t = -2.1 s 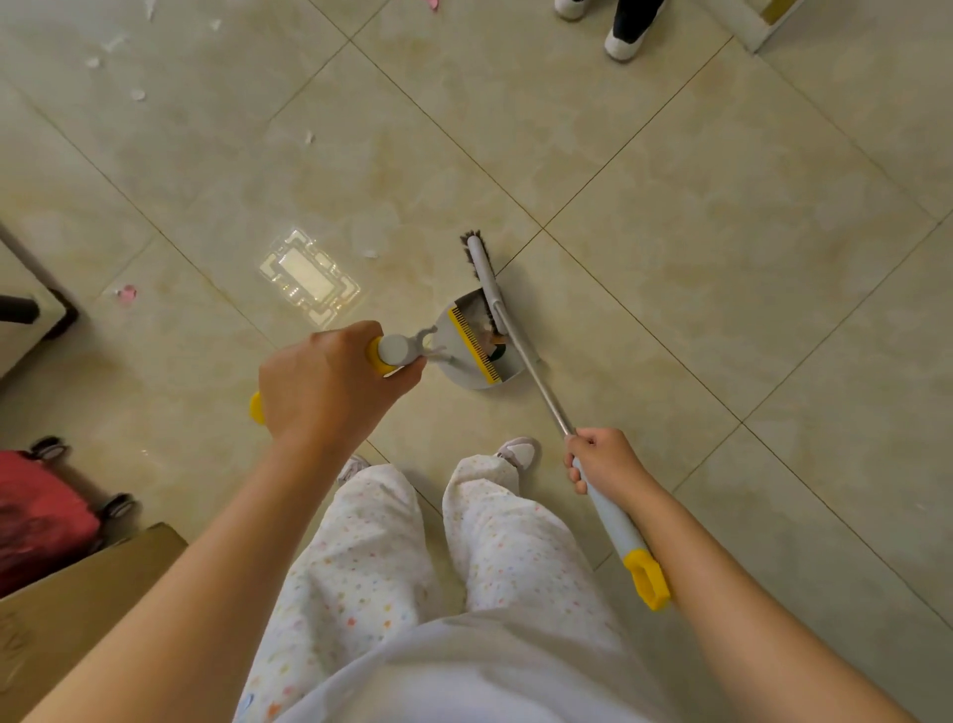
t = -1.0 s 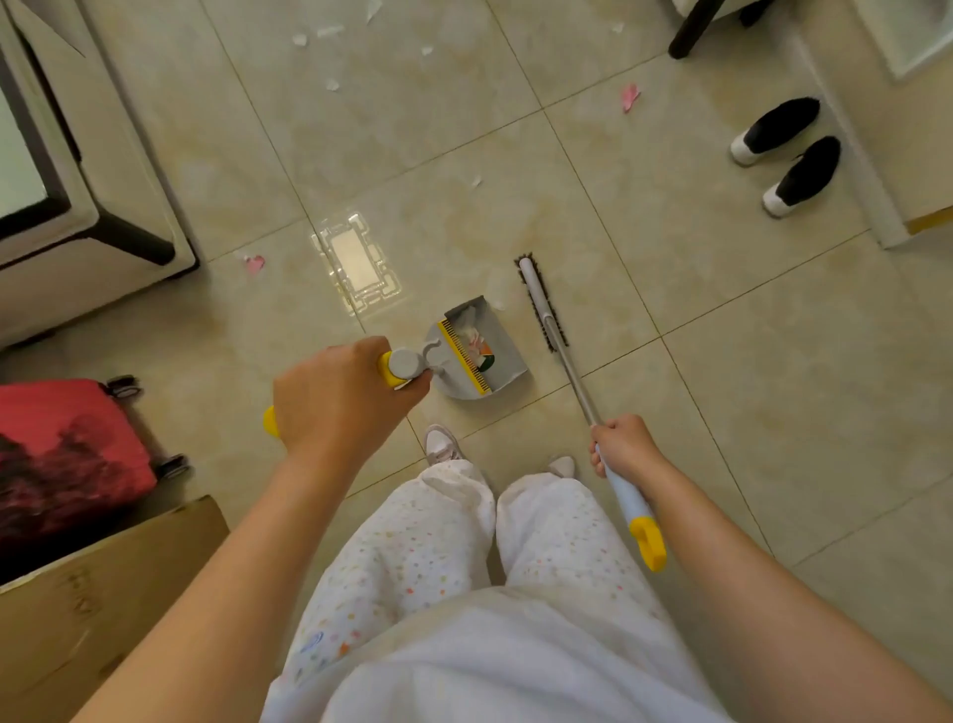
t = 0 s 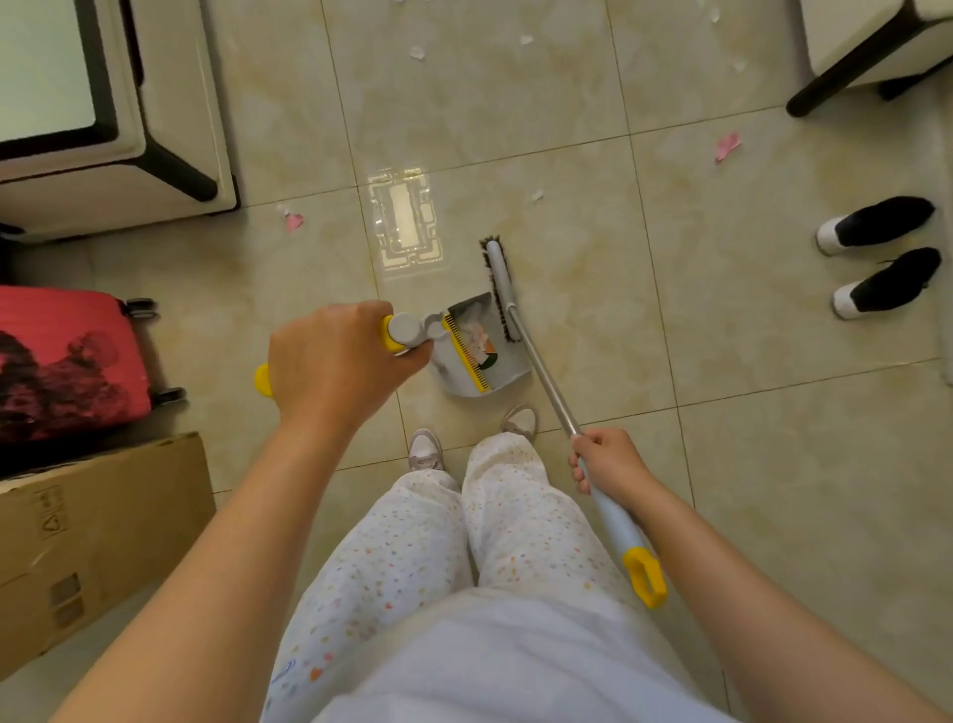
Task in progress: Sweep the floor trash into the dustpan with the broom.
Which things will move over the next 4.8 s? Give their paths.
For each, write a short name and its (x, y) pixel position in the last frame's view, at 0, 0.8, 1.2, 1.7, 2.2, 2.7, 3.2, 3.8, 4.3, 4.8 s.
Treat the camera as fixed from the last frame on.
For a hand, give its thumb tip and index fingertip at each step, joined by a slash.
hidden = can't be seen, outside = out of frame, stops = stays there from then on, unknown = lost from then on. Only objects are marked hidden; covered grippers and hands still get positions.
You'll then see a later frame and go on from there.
grey broom with yellow handle tip: (555, 395) (557, 391) (469, 331) (276, 222) (233, 132) (197, 148) (209, 150) (224, 188) (338, 207) (533, 124)
grey and yellow long-handled dustpan: (469, 349) (457, 361) (323, 301) (64, 196) outside outside outside outside (54, 119) outside
pink paper scrap: (293, 221) (293, 221) (293, 221) (293, 221) (293, 221) (289, 242) (264, 251) hidden hidden hidden
left hand: (431, 333)/(377, 353) (418, 381)/(378, 413) (285, 346)/(242, 394) (51, 248)/(22, 297) outside outside outside outside (58, 139)/(22, 185) (281, 5)/(239, 44)
right hand: (577, 441)/(574, 455) (589, 432)/(587, 443) (505, 367)/(499, 371) (316, 250)/(309, 259) (258, 139)/(275, 154) (226, 142)/(238, 150) (239, 153)/(248, 158) (264, 199)/(259, 206) (369, 230)/(361, 240) (555, 157)/(548, 161)

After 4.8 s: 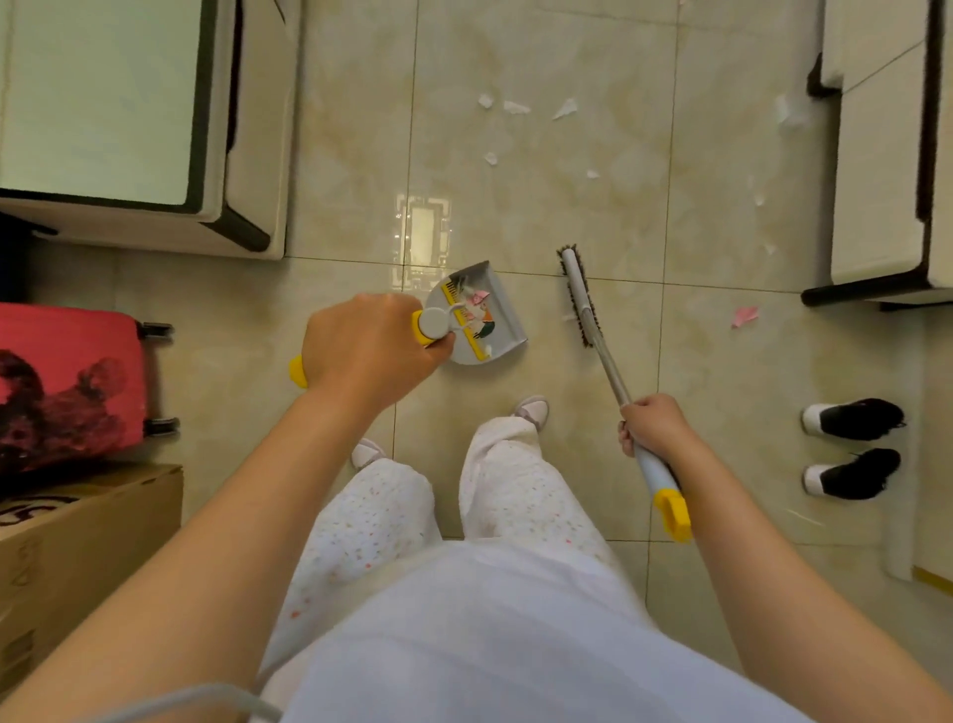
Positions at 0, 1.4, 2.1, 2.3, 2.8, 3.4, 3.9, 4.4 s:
grey broom with yellow handle tip: (615, 380) (661, 323) (734, 336) (789, 335) (931, 335) (914, 303) (924, 306) (895, 277)
grey and yellow long-handled dustpan: (471, 318) (605, 259) (725, 170) (793, 165) outside outside outside outside
pink paper scrap: (744, 316) (744, 316) (744, 316) (744, 316) (744, 316) (708, 320) hidden hidden
left hand: (452, 318)/(406, 343) (569, 257)/(523, 271) (694, 203)/(662, 197) (772, 188)/(741, 175) (938, 198)/(902, 196) outside outside outside
right hand: (629, 417)/(621, 419) (674, 360)/(668, 363) (734, 377)/(729, 377) (783, 377)/(778, 374) (922, 372)/(929, 366) (913, 339)/(923, 333) (921, 337)/(924, 336) (898, 314)/(904, 316)

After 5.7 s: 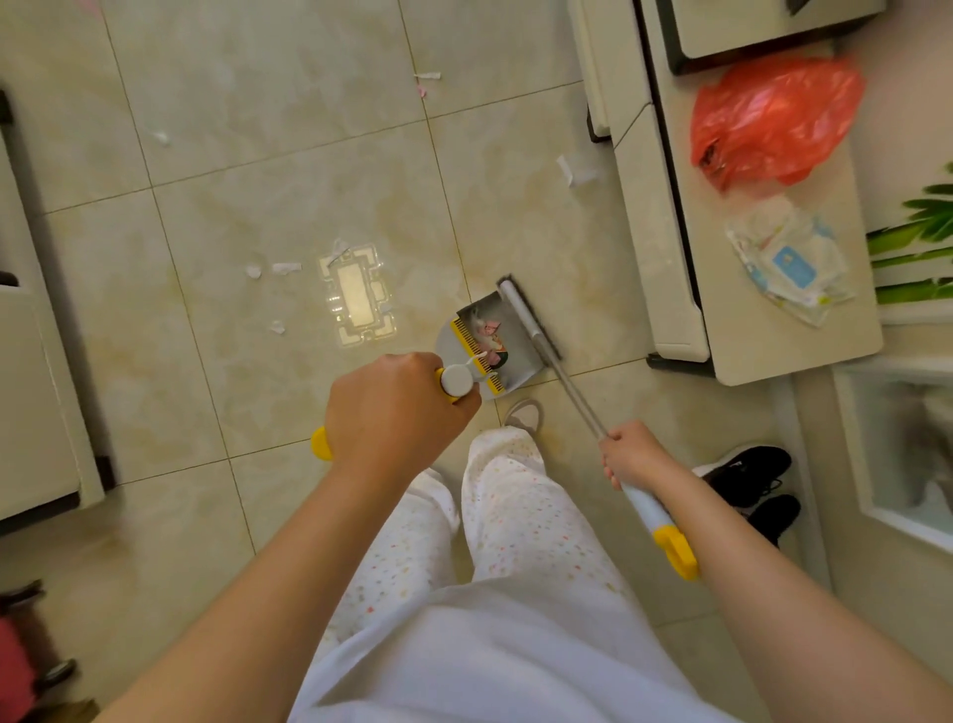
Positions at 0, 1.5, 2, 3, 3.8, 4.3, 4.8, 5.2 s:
grey broom with yellow handle tip: (584, 407) (514, 417) (512, 401) (482, 406) (423, 442) (369, 415) (297, 454) (272, 377)
grey and yellow long-handled dustpan: (484, 350) (377, 378) (349, 406) (271, 447) (211, 469) (136, 471) (65, 491) (17, 462)
left hand: (470, 370)/(424, 406) (350, 415)/(296, 457) (315, 461)/(261, 512) (235, 505)/(199, 557) (160, 515)/(138, 561) (100, 510)/(90, 550) (61, 522)/(33, 583) outside
right hand: (609, 443)/(604, 450) (545, 441)/(538, 449) (540, 430)/(532, 440) (511, 432)/(516, 445) (461, 460)/(463, 479) (394, 446)/(404, 443) (327, 471)/(322, 488) (296, 392)/(307, 403)

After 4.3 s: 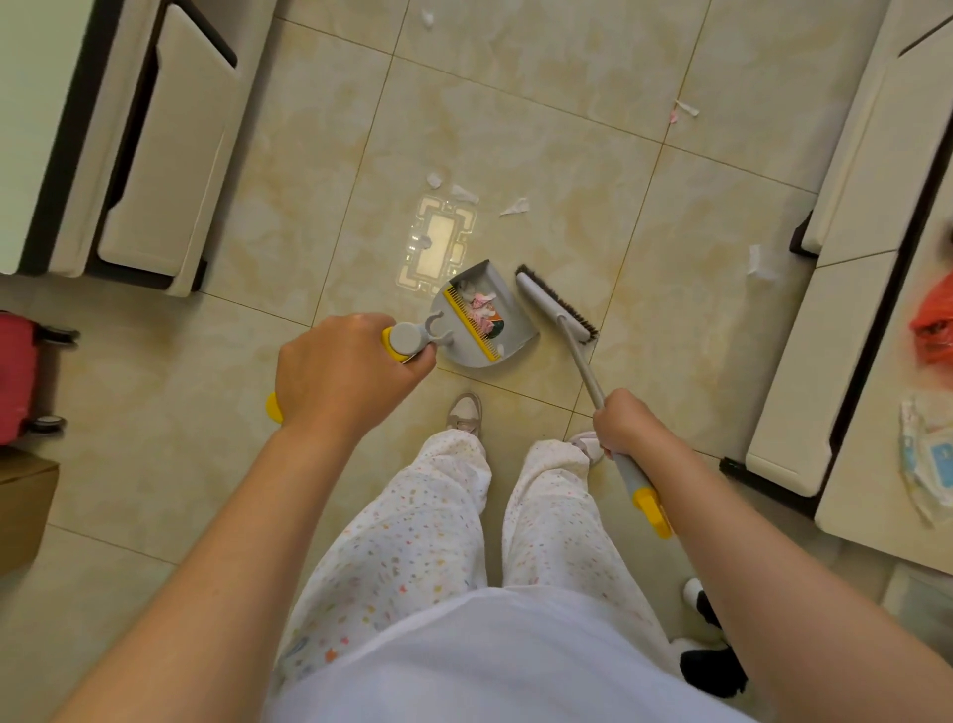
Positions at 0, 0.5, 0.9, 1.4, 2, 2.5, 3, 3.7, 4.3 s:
grey broom with yellow handle tip: (590, 380) (540, 379) (555, 299) (556, 193) (438, 214) (401, 240) (437, 195) (358, 260) (362, 211)
grey and yellow long-handled dustpan: (474, 319) (416, 299) (400, 251) (362, 188) (197, 151) (151, 135) (156, 131) (140, 133) (118, 136)
left hand: (429, 334)/(388, 361) (389, 324)/(341, 363) (345, 272)/(305, 315) (310, 225)/(265, 274) (141, 176)/(101, 223) (112, 149)/(62, 193) (109, 160)/(54, 198) (106, 150)/(59, 194) (76, 160)/(22, 203)
right hand: (607, 421)/(605, 423) (560, 410)/(555, 423) (576, 326)/(572, 341) (581, 222)/(582, 232) (455, 240)/(461, 248) (430, 263)/(426, 280) (451, 218)/(457, 231) (388, 292)/(385, 289) (390, 237)/(382, 248)

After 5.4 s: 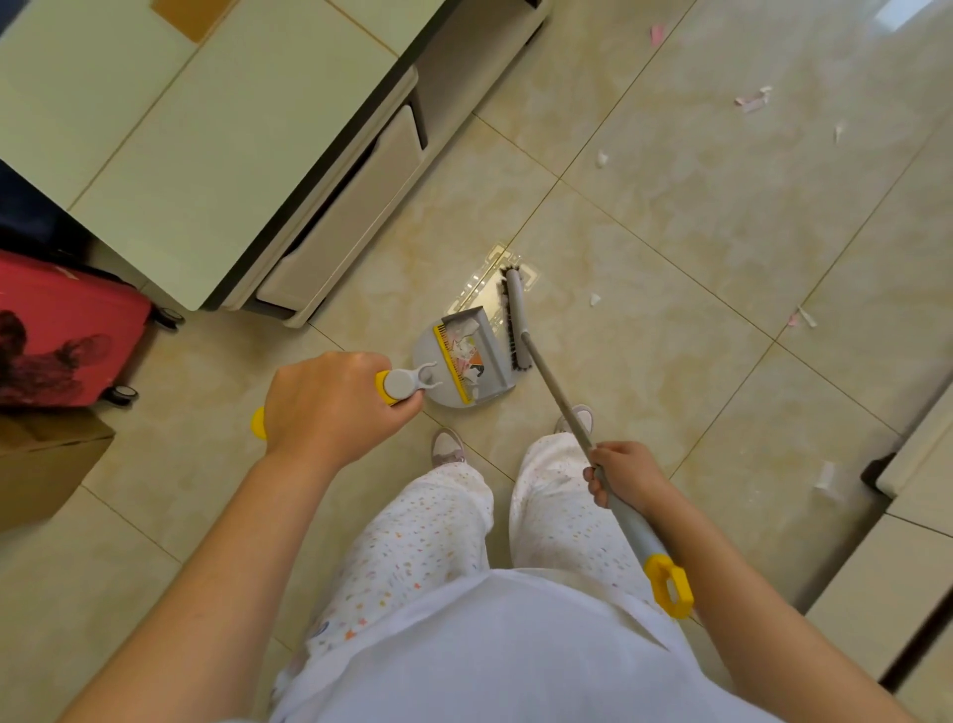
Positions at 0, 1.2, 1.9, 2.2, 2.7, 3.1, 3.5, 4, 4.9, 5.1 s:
grey broom with yellow handle tip: (572, 417) (725, 331) (906, 339) outside outside outside outside outside outside outside
grey and yellow long-handled dustpan: (457, 361) (694, 248) outside outside outside outside outside outside outside outside
left hand: (416, 383)/(360, 408) (650, 263)/(606, 278) (906, 206)/(856, 205) outside outside outside outside outside outside outside
right hand: (595, 459)/(587, 462) (748, 362)/(747, 365) (923, 386)/(924, 387) outside outside outside outside outside outside outside

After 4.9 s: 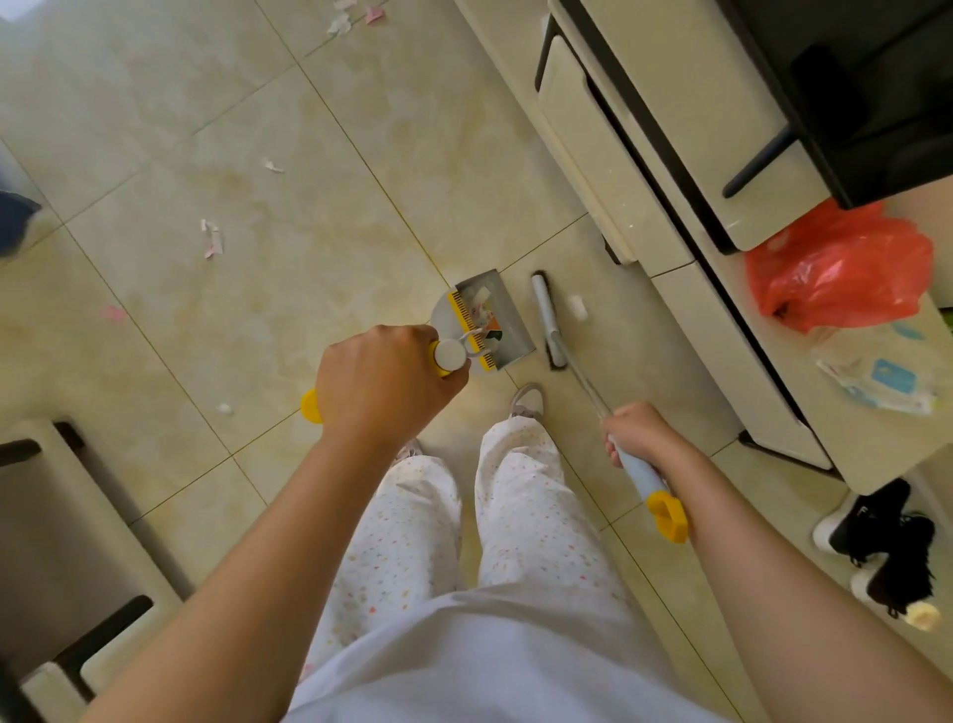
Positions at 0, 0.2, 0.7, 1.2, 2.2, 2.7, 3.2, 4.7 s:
grey broom with yellow handle tip: (593, 392) (594, 417) (593, 372) (567, 387) (367, 477) (184, 541) (79, 478) outside
grey and yellow long-handled dustpan: (478, 323) (466, 327) (466, 329) (471, 332) (175, 552) outside outside outside
large white paper scrap: (576, 307) (576, 307) (568, 306) (495, 349) hidden hidden hidden hidden
left hand: (463, 348)/(417, 371) (452, 349)/(413, 370) (459, 348)/(421, 366) (456, 347)/(417, 368) (141, 588)/(133, 649) outside outside outside
right hand: (614, 432)/(613, 437) (621, 456)/(618, 469) (606, 413)/(605, 417) (588, 429)/(582, 436) (411, 496)/(408, 510) (228, 545)/(222, 555) (104, 488)/(116, 458) outside

